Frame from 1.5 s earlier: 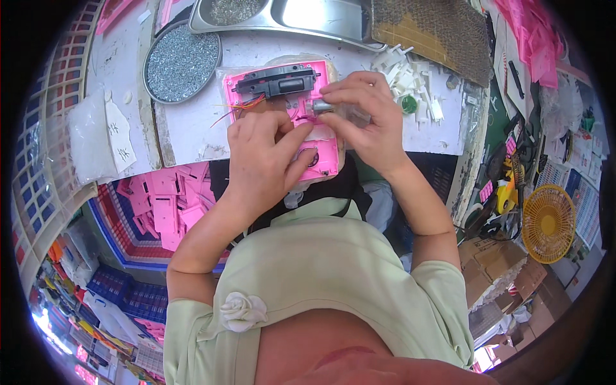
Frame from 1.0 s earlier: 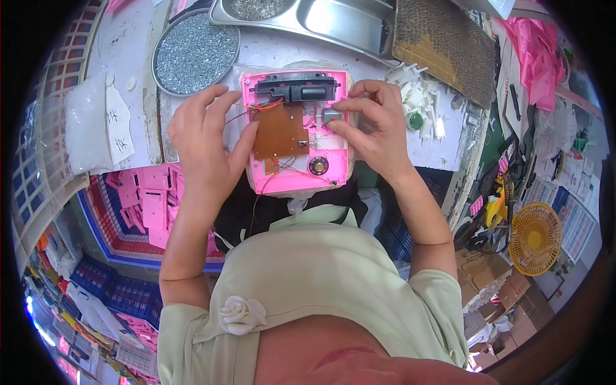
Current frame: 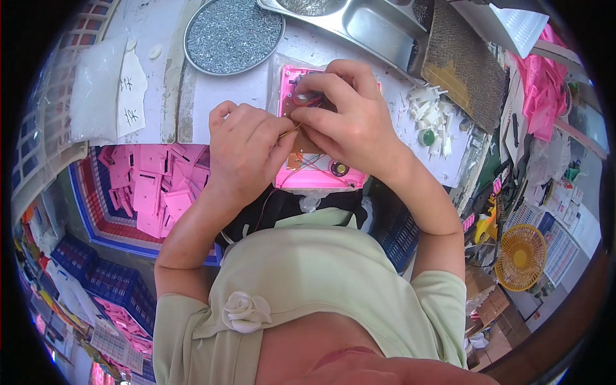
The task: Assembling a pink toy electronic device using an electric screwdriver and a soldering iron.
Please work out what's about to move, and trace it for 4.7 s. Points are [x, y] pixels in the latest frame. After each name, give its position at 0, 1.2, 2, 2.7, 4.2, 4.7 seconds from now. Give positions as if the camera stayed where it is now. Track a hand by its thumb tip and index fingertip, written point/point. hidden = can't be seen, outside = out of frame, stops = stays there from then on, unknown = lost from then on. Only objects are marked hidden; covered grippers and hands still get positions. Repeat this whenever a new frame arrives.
left hand: [287, 134]/[288, 127] [349, 123]/[356, 113] [346, 121]/[347, 117] [347, 128]/[351, 123] stops
right hand: [311, 125]/[301, 112] [355, 127]/[363, 119] [376, 139]/[385, 130] [500, 242]/[496, 243] [386, 179]/[404, 168] [394, 178]/[413, 168]

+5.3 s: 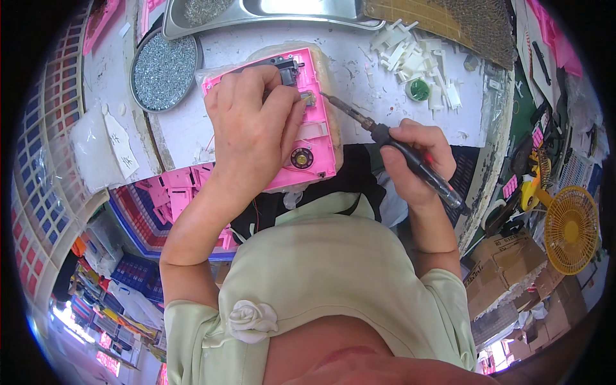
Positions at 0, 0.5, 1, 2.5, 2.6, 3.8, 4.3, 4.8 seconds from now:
black soldering iron: [398, 150] [390, 157] [390, 156] [383, 143] [383, 143] [369, 158] [365, 159] [411, 151]
right hand: [376, 150]/[392, 132] [372, 155]/[384, 137] [371, 154]/[385, 137] [360, 146]/[377, 127] [360, 146]/[376, 127] [355, 151]/[358, 149] [364, 174]/[346, 160] [390, 149]/[396, 143]

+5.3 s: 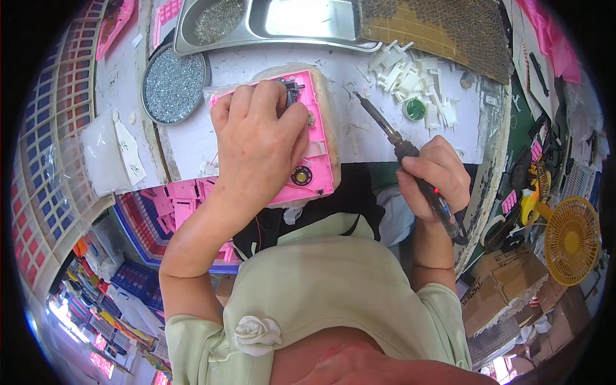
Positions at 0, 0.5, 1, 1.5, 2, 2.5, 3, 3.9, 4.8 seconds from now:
black soldering iron: [416, 168] [415, 169] [412, 167] [408, 162] [387, 144] [294, 99] [289, 97] [371, 143] [349, 161]
left hand: [300, 127]/[295, 121] [300, 128]/[296, 120] [305, 127]/[295, 119] [232, 157]/[225, 142] [244, 130]/[239, 125] [257, 115]/[260, 108] [262, 123]/[261, 115] [271, 128]/[263, 129] [262, 124]/[253, 128]
right hand: [395, 166]/[405, 158] [393, 167]/[403, 157] [392, 164]/[401, 155] [386, 157]/[394, 148] [362, 149]/[368, 119] [285, 128]/[260, 75] [273, 112]/[248, 75] [340, 140]/[356, 112] [328, 157]/[326, 140]

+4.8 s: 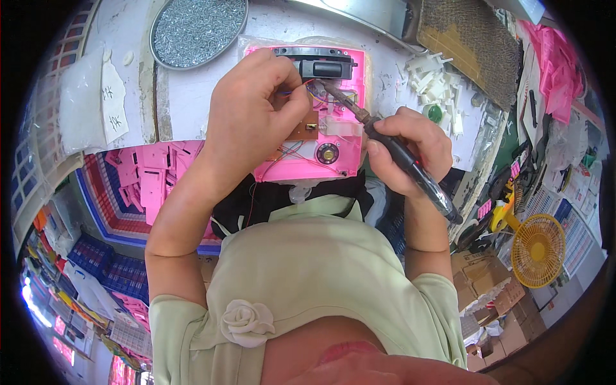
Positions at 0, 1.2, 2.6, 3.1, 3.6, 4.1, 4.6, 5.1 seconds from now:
black soldering iron: [393, 148] [383, 143] [431, 156] [447, 160] [439, 158] [441, 171] [399, 156] [370, 125]
left hand: [300, 90]/[289, 92] [300, 88]/[290, 88] [297, 88]/[290, 84] [330, 130]/[335, 122] [335, 123]/[338, 118] [322, 126]/[328, 115] [316, 134]/[319, 125] [320, 129]/[321, 119]
right hand: [367, 140]/[379, 123] [365, 134]/[369, 125] [410, 150]/[429, 135] [427, 154]/[450, 140] [418, 152]/[440, 137] [422, 169]/[441, 151] [369, 167]/[391, 135] [341, 129]/[362, 93]

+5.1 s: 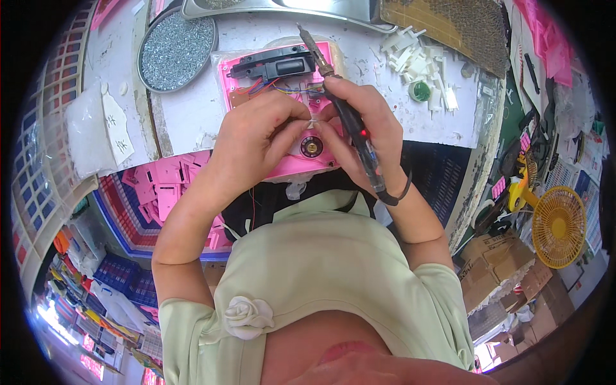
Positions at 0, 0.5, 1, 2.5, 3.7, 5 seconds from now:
black soldering iron: [346, 112] [345, 104] [354, 144] [386, 167] [376, 176] [375, 183]
left hand: [301, 125]/[300, 115] [301, 120]/[298, 112] [296, 137]/[294, 128] [292, 137]/[295, 129] [293, 138]/[295, 130] [296, 144]/[303, 134]
right hand: [322, 121]/[328, 82] [318, 117]/[326, 75] [327, 149]/[336, 117] [365, 171]/[364, 153] [363, 173]/[354, 167] [368, 191]/[353, 178]

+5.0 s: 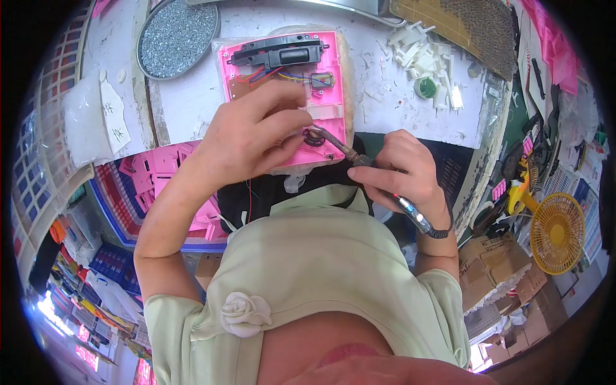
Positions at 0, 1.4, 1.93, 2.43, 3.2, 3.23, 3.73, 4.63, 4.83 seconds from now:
black soldering iron: [376, 179] [354, 116] [386, 130] [400, 166] [393, 163] [393, 163] [401, 170] [398, 170] [396, 170]
left hand: [297, 135]/[305, 126] [305, 120]/[312, 110] [303, 123]/[306, 115] [297, 131]/[298, 126] [296, 132]/[297, 126] [296, 132]/[297, 125] [296, 132]/[298, 125] [301, 136]/[302, 129] [301, 135]/[302, 128]
right hand: [369, 187]/[354, 172] [329, 120]/[338, 84] [358, 134]/[371, 99] [380, 158]/[390, 150] [369, 154]/[377, 146] [367, 154]/[376, 146] [384, 162]/[394, 153] [380, 163]/[389, 152] [377, 163]/[386, 153]

